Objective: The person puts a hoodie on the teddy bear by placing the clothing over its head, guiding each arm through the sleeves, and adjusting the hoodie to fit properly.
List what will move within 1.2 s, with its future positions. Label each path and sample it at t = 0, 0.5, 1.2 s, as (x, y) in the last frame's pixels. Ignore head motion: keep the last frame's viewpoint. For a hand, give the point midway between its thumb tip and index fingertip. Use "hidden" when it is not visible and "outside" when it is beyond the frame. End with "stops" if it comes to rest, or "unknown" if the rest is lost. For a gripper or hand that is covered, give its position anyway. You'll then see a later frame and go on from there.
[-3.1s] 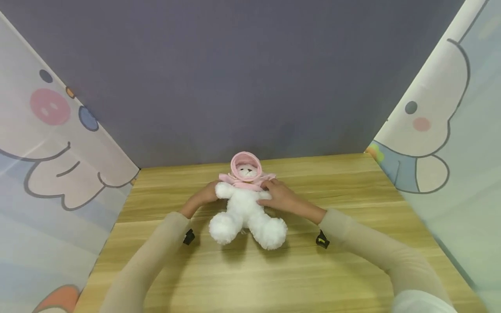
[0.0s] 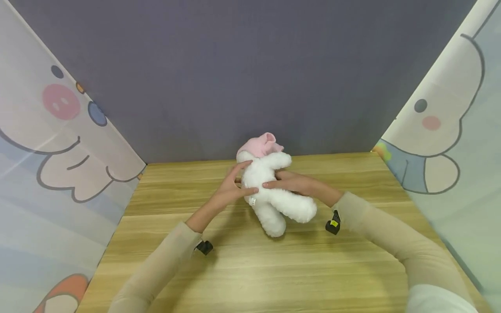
small pink hoodie: (260, 146) (257, 153) (254, 157)
left hand: (255, 176) (264, 179) (238, 160)
right hand: (262, 185) (262, 188) (267, 160)

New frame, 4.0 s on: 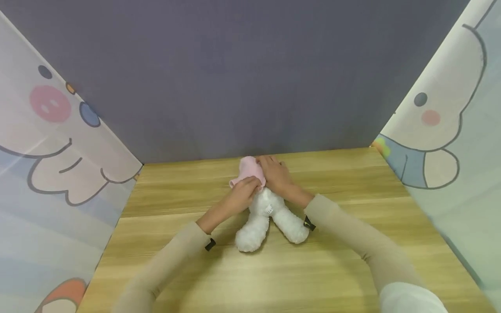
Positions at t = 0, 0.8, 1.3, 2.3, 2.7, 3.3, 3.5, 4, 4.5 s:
left hand: (259, 188) (249, 179) (245, 176) (241, 192) (238, 203) (242, 193) (248, 199) (248, 208) (246, 178)
right hand: (257, 169) (263, 176) (263, 173) (272, 187) (276, 198) (266, 188) (263, 192) (264, 202) (268, 182)

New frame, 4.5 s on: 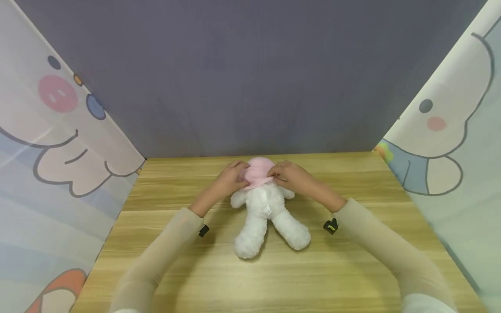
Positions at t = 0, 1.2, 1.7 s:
white teddy bear: (265, 201) (270, 205) (272, 208)
small pink hoodie: (259, 172) (265, 177) (267, 180)

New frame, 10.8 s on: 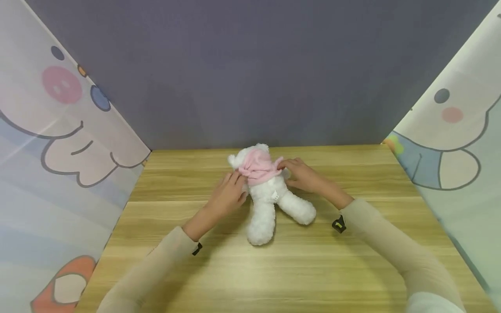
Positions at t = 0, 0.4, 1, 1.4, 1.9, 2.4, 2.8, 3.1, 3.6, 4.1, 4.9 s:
left hand: (243, 185) (242, 182) (236, 187) (250, 192) (252, 204) (259, 187) (258, 195) (251, 196) (248, 193) (255, 195) (253, 193)
right hand: (282, 175) (277, 174) (279, 180) (276, 186) (274, 198) (268, 188) (265, 197) (269, 190) (269, 193) (268, 186) (272, 189)

